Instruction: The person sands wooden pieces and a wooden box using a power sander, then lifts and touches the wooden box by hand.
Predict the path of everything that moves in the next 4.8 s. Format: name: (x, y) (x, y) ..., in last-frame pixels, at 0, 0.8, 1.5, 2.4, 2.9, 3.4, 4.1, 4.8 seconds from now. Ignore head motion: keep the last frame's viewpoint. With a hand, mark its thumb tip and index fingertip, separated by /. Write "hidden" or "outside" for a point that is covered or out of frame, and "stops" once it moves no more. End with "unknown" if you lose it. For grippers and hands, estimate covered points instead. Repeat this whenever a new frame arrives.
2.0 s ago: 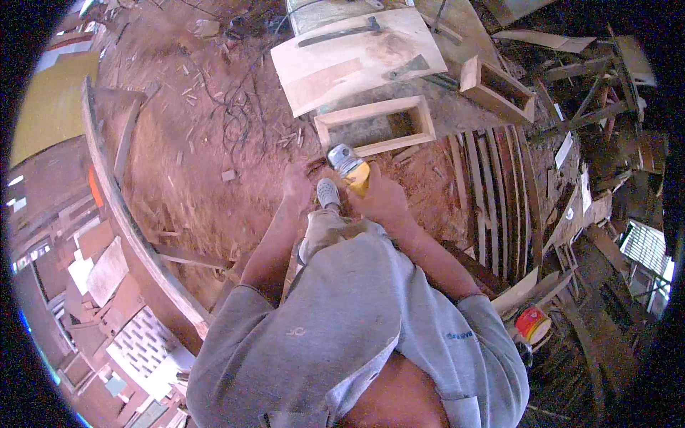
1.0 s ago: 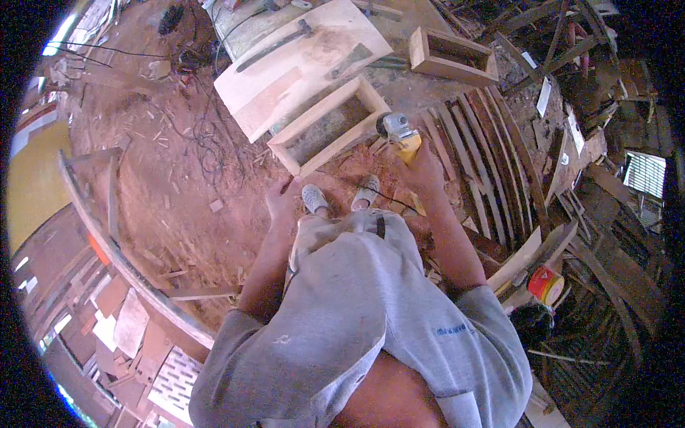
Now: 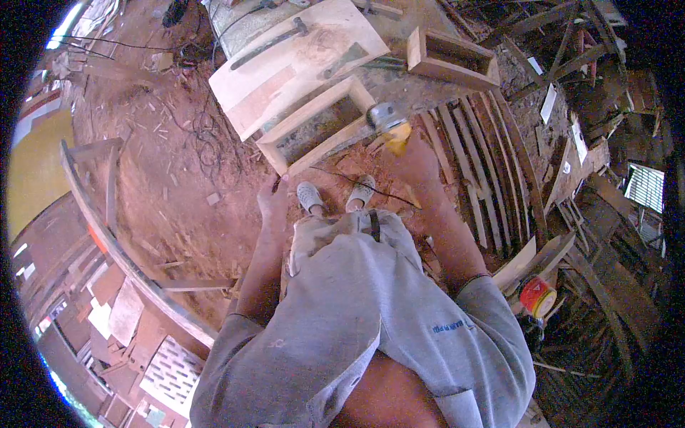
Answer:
yellow power sander: (396, 135) (311, 182) (274, 153) (296, 128) (376, 82) (304, 125) (386, 82) (408, 139)
left hand: (285, 177)/(283, 173) (261, 193)/(276, 180) (285, 178)/(285, 177) (290, 172)/(285, 168) (289, 169)/(287, 168) (290, 168)/(286, 164) (290, 168)/(289, 168) (291, 167)/(268, 154)
right hand: (383, 151)/(411, 135) (319, 199)/(317, 160) (280, 168)/(282, 135) (296, 146)/(314, 115) (365, 95)/(390, 80) (304, 142)/(326, 113) (376, 94)/(403, 82) (394, 148)/(416, 134)

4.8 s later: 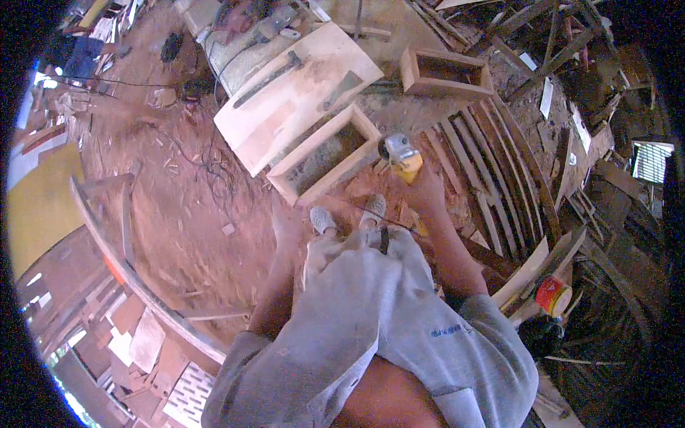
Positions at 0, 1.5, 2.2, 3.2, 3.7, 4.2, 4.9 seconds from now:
yellow power sander: (408, 166) (415, 198) (435, 211) (486, 236) (505, 192) (478, 180) (429, 187)
pale wooden box frame: (325, 155) (319, 178) (318, 172) (268, 109) stops
brown wooden box frame: (446, 73) (446, 73) (446, 73) (446, 73) (448, 76) (378, 151) (330, 162)
left hand: (301, 201)/(278, 191) (337, 198)/(319, 149) (333, 194)/(302, 150) (324, 105)/(302, 68) (445, 97)/(438, 86) (373, 190)/(367, 177) (330, 194)/(328, 188)
right hand: (396, 176)/(416, 159) (407, 176)/(404, 173) (434, 192)/(427, 200) (502, 223)/(493, 220) (513, 179)/(506, 179) (482, 168)/(475, 169) (422, 189)/(429, 181)

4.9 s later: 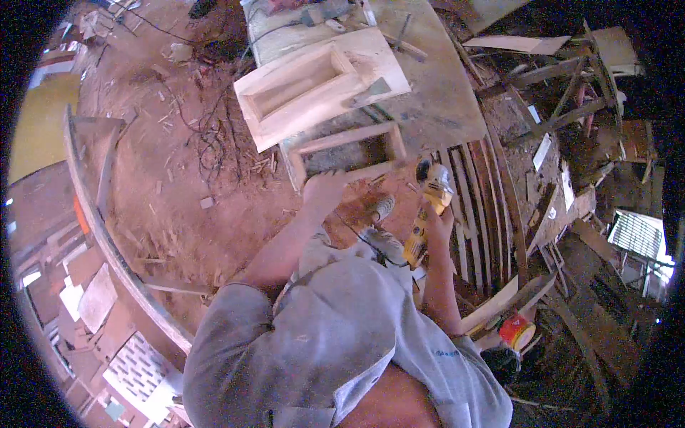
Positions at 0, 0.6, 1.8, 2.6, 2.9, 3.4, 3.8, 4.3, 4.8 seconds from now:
yellow power sander: (433, 203) (379, 188) (451, 174) (344, 187) (335, 162) (337, 146) (369, 142) (405, 135) (384, 135)
brown wooden box frame: (348, 156) (369, 148) (378, 145) (367, 144) (369, 143) (368, 142) (367, 144) (360, 146) (375, 142)
left hand: (339, 188)/(337, 181) (302, 192)/(303, 186) (339, 173)/(324, 169) (321, 191)/(324, 183) (320, 185)/(327, 178) (323, 170)/(322, 171) (327, 167)/(322, 165) (330, 166)/(316, 159) (331, 168)/(311, 157)
right hand: (427, 204)/(434, 198) (365, 200)/(395, 187) (438, 181)/(456, 179) (338, 202)/(361, 175) (331, 180)/(351, 151) (332, 163)/(354, 138) (356, 157)/(381, 139) (394, 146)/(417, 137) (377, 148)/(400, 135)

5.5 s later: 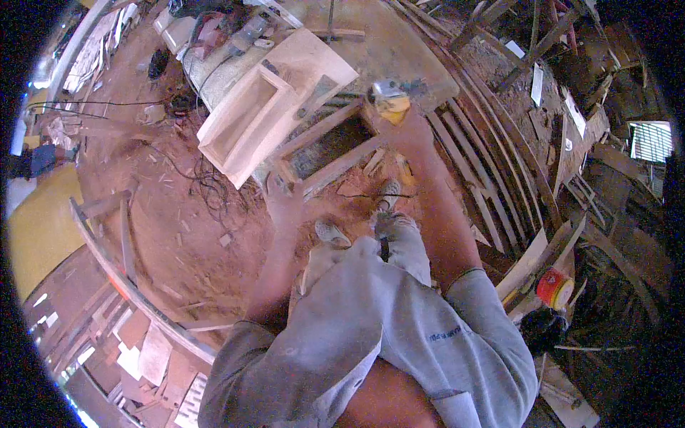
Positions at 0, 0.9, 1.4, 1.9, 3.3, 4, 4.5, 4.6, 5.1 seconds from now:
yellow power sander: (395, 110) (424, 163) (451, 184) (427, 175) (316, 216) (356, 173) (405, 132) (412, 135) (399, 192)
brown wooden box frame: (332, 146) (334, 147) (337, 166) (323, 160) (309, 158) (313, 158) (313, 156) (313, 158) (301, 176)
left hand: (296, 182)/(273, 171) (336, 186)/(324, 161) (319, 152)/(312, 157) (305, 130)/(305, 141) (272, 168)/(272, 165) (277, 171)/(274, 158) (296, 168)/(285, 147) (324, 170)/(314, 147) (297, 204)/(293, 186)
right hand: (380, 121)/(405, 109) (410, 173)/(435, 164) (441, 188)/(457, 183) (415, 183)/(437, 169) (312, 234)/(332, 206) (347, 193)/(372, 166) (392, 144)/(411, 132) (399, 145)/(418, 131) (388, 206)/(411, 178)

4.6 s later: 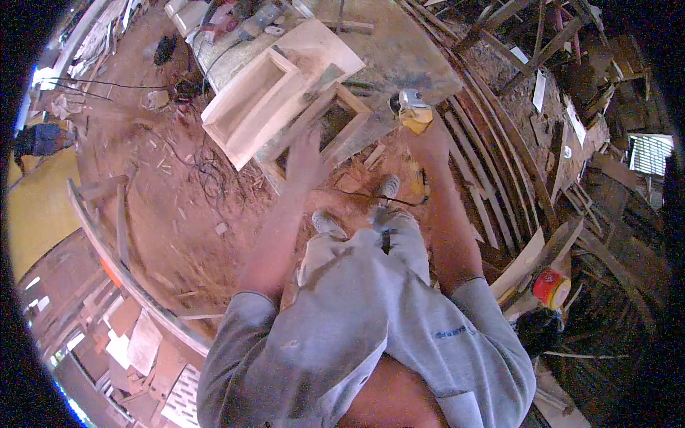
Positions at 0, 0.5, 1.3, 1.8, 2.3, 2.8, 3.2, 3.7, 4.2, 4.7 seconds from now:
yellow power sander: (416, 121) (402, 176) (375, 146) (420, 141) (397, 192) (314, 216) (327, 203) (365, 170) (407, 122) (422, 150)
brown wooden box frame: (318, 139) (304, 158) (305, 157) (306, 168) (324, 144) (322, 146) (324, 143) (324, 144) (326, 140) (321, 142)
left hand: (328, 152)/(320, 129) (298, 185)/(295, 167) (314, 170)/(314, 172) (302, 181)/(291, 179) (310, 138)/(305, 121) (293, 154)/(289, 146) (293, 151)/(290, 141) (292, 148)/(289, 137) (295, 147)/(293, 136) (326, 164)/(308, 118)
right hand: (403, 130)/(423, 118) (391, 188)/(414, 163) (371, 163)/(387, 141) (409, 155)/(429, 140) (383, 208)/(409, 178) (319, 234)/(332, 203) (326, 222)/(344, 192) (356, 191)/(381, 163) (394, 137)/(419, 124) (411, 160)/(432, 143)

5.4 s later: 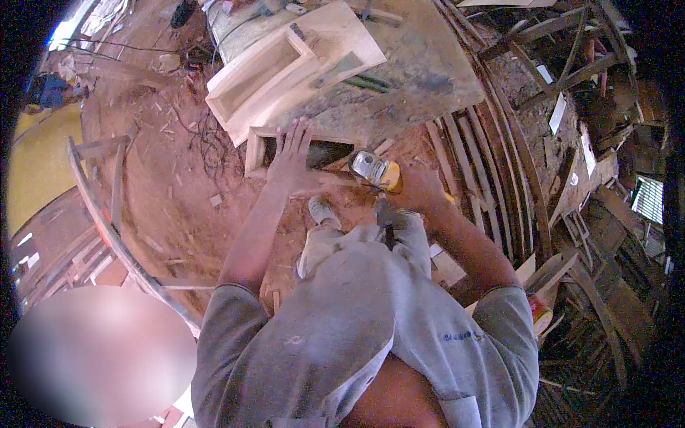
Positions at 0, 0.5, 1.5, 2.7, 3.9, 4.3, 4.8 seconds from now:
yellow power sander: (386, 175) (394, 146) (350, 154) (428, 188) (404, 188) (403, 195) (394, 152)
brown wooden box frame: (305, 156) (300, 156) (291, 156) (305, 159) stops
right hand: (387, 196)/(396, 159) (384, 164)/(400, 134) (339, 175)/(366, 153) (417, 191)/(434, 184) (402, 162)/(394, 166) (401, 173)/(395, 175) (379, 159)/(404, 147)

